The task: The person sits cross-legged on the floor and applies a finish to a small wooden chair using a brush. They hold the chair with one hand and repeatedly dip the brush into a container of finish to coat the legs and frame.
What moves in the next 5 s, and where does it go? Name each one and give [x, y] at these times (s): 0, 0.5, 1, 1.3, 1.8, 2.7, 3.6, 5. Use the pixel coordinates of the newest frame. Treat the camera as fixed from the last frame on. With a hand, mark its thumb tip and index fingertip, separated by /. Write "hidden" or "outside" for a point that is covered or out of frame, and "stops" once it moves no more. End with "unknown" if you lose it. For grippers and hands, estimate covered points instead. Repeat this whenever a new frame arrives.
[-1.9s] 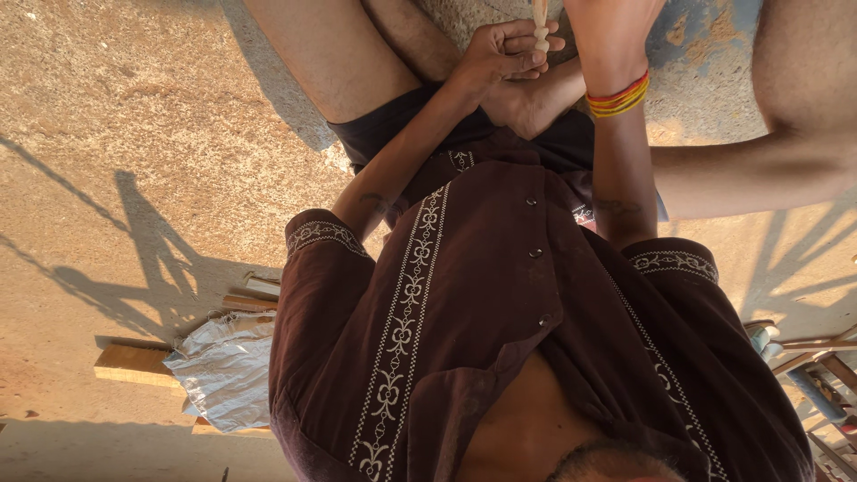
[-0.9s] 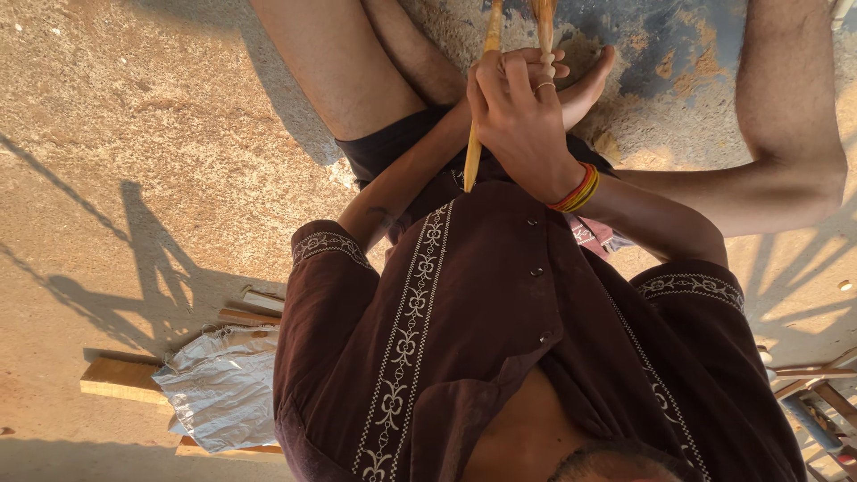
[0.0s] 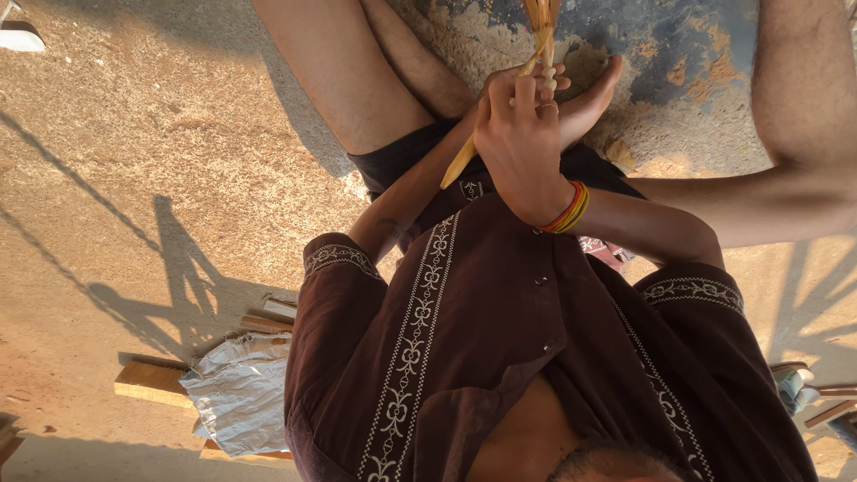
yellow-handled paintbrush: [493, 114] [504, 89] [599, 25] outside outside outside outside outside
small wooden frame with three converging rods: [542, 20] outside outside outside outside outside outside outside
left hand: [554, 82]/[548, 65] [548, 81]/[544, 72] [526, 71]/[534, 59] [515, 67]/[520, 55] [519, 64]/[522, 51] [523, 67]/[526, 54] [524, 69]/[525, 55] [533, 74]/[536, 66]
right hand: [503, 110]/[507, 90] [512, 78]/[524, 63] [582, 15]/[589, 18] outside outside outside outside outside

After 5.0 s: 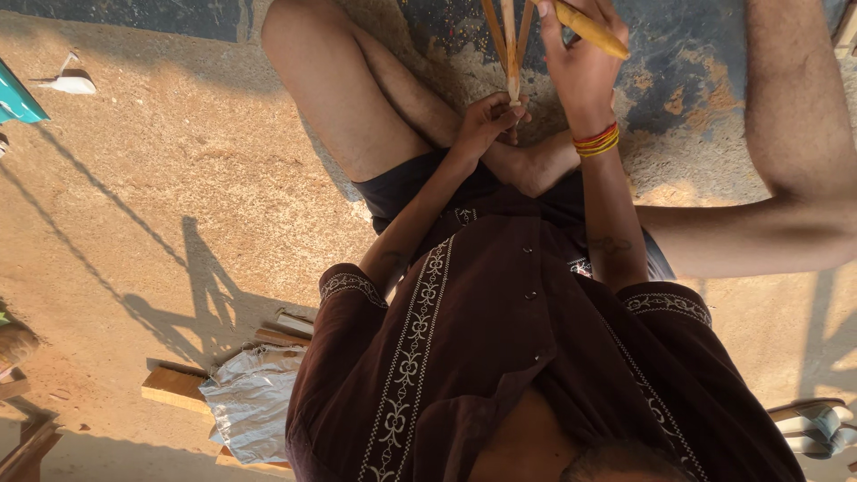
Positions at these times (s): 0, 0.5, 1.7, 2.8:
yellow-handled paintbrush: [578, 21] [568, 10] [564, 13] [466, 29]
right hand: [545, 4]/outside outside outside/[539, 11] outside

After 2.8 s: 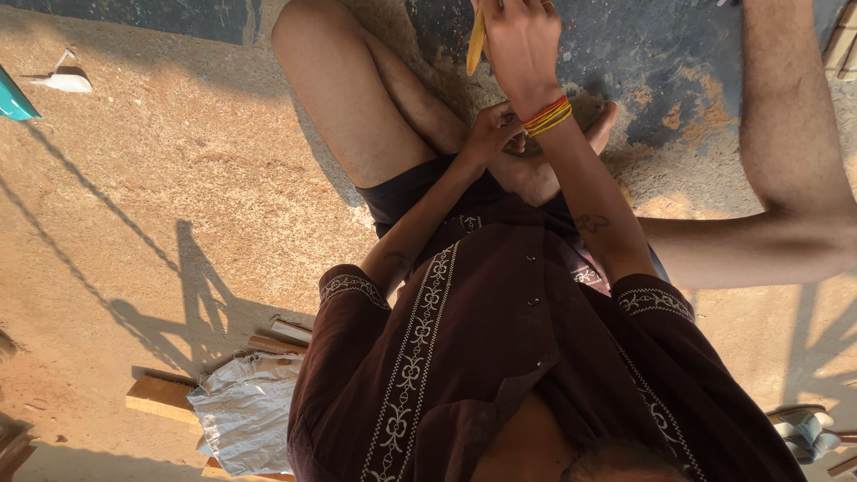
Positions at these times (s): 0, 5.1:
yellow-handled paintbrush: [477, 37] [511, 24]
left hand: [534, 114]/[536, 113] [491, 132]/[486, 120]
right hand: outside [497, 1]/[522, 36]

